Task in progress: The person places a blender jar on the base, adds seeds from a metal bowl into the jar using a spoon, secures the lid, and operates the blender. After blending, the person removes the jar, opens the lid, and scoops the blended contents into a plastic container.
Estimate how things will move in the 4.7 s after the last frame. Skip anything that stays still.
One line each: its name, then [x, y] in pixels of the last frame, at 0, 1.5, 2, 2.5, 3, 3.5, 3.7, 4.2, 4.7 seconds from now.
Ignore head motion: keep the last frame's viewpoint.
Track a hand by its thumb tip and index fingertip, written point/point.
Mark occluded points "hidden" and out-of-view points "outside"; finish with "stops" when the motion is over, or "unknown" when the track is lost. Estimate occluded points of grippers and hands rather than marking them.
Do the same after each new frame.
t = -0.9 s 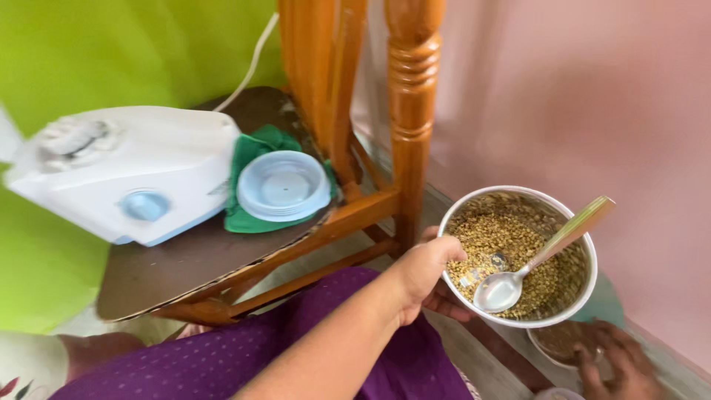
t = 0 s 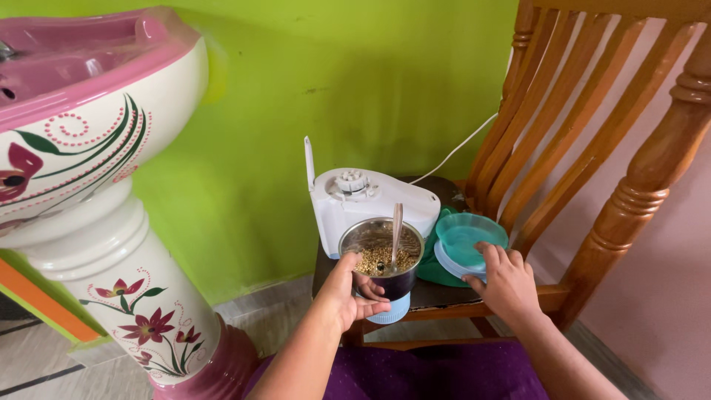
steel blender jar with blue base: [381, 264] [405, 262] [407, 257] [407, 250] [416, 254] [414, 254] [412, 253] [409, 249] [416, 256]
metal spoon: [397, 237] [421, 259] [448, 236] [445, 255] [456, 236] [488, 229] [508, 236] [498, 232] [459, 233]
teal plastic bowl: [471, 237] [472, 252] stops
left hand: [356, 253]/[374, 279] [402, 294]/[353, 241] [404, 288]/[365, 236] [408, 281]/[375, 234] [410, 296]/[367, 238] [411, 293]/[366, 240] [412, 289]/[362, 241] [414, 287]/[362, 241] [418, 294]/[366, 241]
right hand: [466, 279]/[479, 249] [434, 235]/[431, 227] [474, 234]/[470, 235] [470, 230]/[459, 240] [491, 217]/[479, 225] [539, 218]/[524, 224] [568, 223]/[551, 227] [522, 225]/[523, 233] [487, 234]/[485, 233]

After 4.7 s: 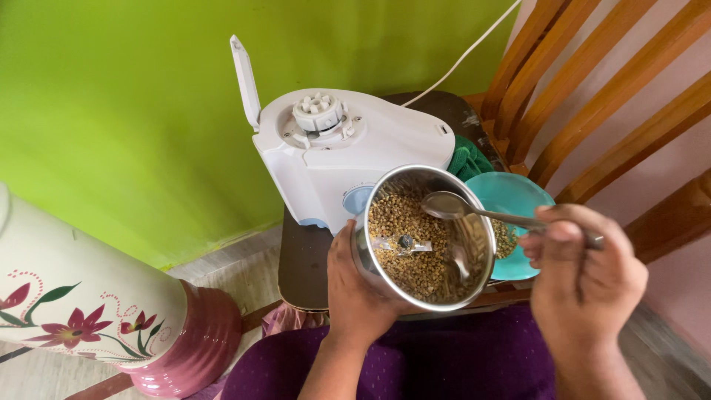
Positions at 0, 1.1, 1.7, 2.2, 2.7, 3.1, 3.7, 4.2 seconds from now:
steel blender jar with blue base: [424, 239] [427, 237] [420, 238] [390, 247] stops
metal spoon: [509, 219] [482, 216] [468, 225] [482, 235] [575, 196] [563, 225] [556, 224] [578, 224]
teal plastic bowl: [510, 220] [510, 220] [510, 220] [510, 220] [510, 220] [510, 220] [515, 219] [535, 217]
left hand: [429, 293]/[346, 223] [418, 288]/[353, 219] [414, 305]/[340, 230] [422, 310]/[342, 241] [399, 321]/[328, 283] [530, 312]/[469, 271] [481, 244]/[456, 249] [495, 258]/[473, 234]
right hand: [565, 223]/[555, 215] [521, 199]/[505, 198] [526, 204]/[507, 208] [554, 211]/[526, 214] [662, 178]/[633, 179] [608, 214]/[595, 207] [568, 221]/[561, 209] [596, 219]/[590, 203]

